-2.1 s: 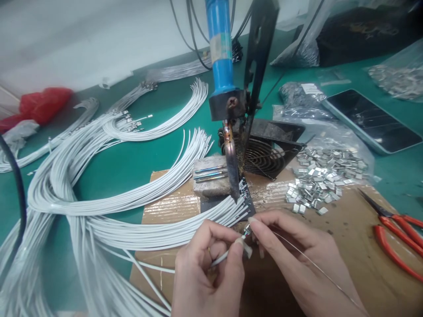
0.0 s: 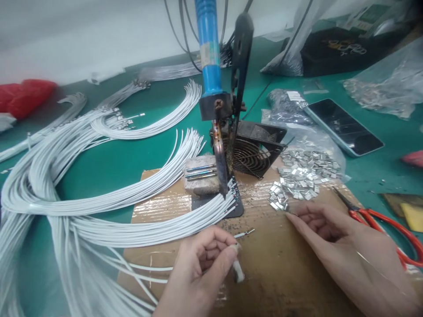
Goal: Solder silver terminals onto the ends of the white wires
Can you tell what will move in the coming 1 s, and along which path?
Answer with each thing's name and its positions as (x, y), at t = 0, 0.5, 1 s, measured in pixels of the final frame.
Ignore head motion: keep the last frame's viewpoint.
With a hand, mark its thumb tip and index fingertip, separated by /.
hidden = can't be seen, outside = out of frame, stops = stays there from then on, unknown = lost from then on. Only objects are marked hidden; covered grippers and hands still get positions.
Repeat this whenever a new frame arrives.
thin solder wire: (377, 271) (303, 264) (290, 276)
white wire: (215, 260) (200, 254) (190, 267)
silver terminal: (287, 210) (243, 233) (229, 245)
small white connector holder: (238, 269) (229, 267) (225, 274)
left hand: (241, 240)/(238, 253) (234, 237)/(227, 238) (238, 239)/(222, 258)
right hand: (281, 209)/(287, 211) (241, 229)/(243, 237) (228, 244)/(219, 245)

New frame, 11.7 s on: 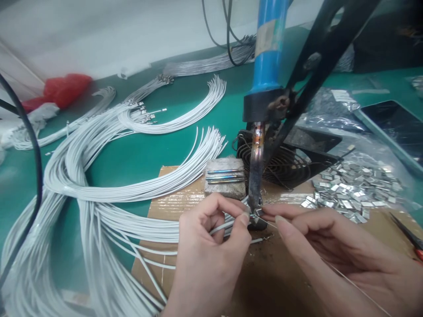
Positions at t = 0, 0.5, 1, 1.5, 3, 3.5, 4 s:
thin solder wire: (335, 269) (333, 269) (332, 267) (330, 267) hidden outside outside
white wire: (221, 227) (223, 227) (223, 228) (223, 228) hidden outside outside
white wire: hidden hidden hidden hidden hidden (214, 243) (243, 291)
silver terminal: (255, 218) (255, 219) (255, 219) (255, 219) hidden outside outside
small white connector holder: (246, 205) (246, 205) (246, 204) (245, 205) (182, 269) (168, 239) (272, 311)
left hand: (249, 215)/(248, 224) (248, 217)/(248, 226) (252, 218)/(251, 226) (253, 220)/(251, 229) (196, 268)/(190, 245) (177, 254)/(184, 255) (284, 277)/(274, 295)

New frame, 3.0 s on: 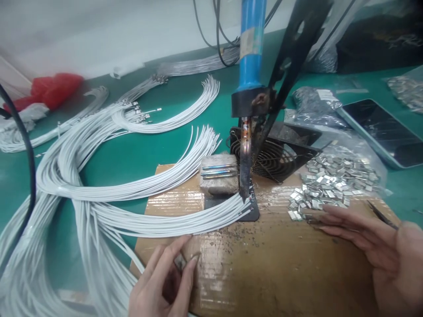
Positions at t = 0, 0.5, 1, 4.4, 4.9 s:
white wire: hidden (210, 236) (236, 275) (225, 267) (222, 245)
small white connector holder: (180, 262) (165, 233) (262, 291) (250, 281) (239, 270)
left hand: (193, 260)/(187, 239) (175, 247)/(181, 248) (273, 259)/(264, 277) (269, 236)/(247, 252) (256, 232)/(245, 242)

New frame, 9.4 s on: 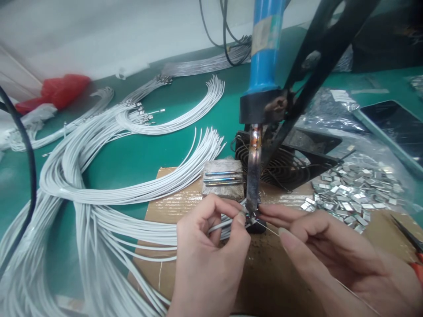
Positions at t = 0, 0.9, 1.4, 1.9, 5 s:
thin solder wire: (338, 282) (338, 283) (339, 284) (341, 285) (336, 291)
left hand: (242, 220)/(243, 224) (243, 219)/(243, 224) (243, 220)/(244, 226) (241, 219)/(243, 225) (245, 225)/(245, 233)

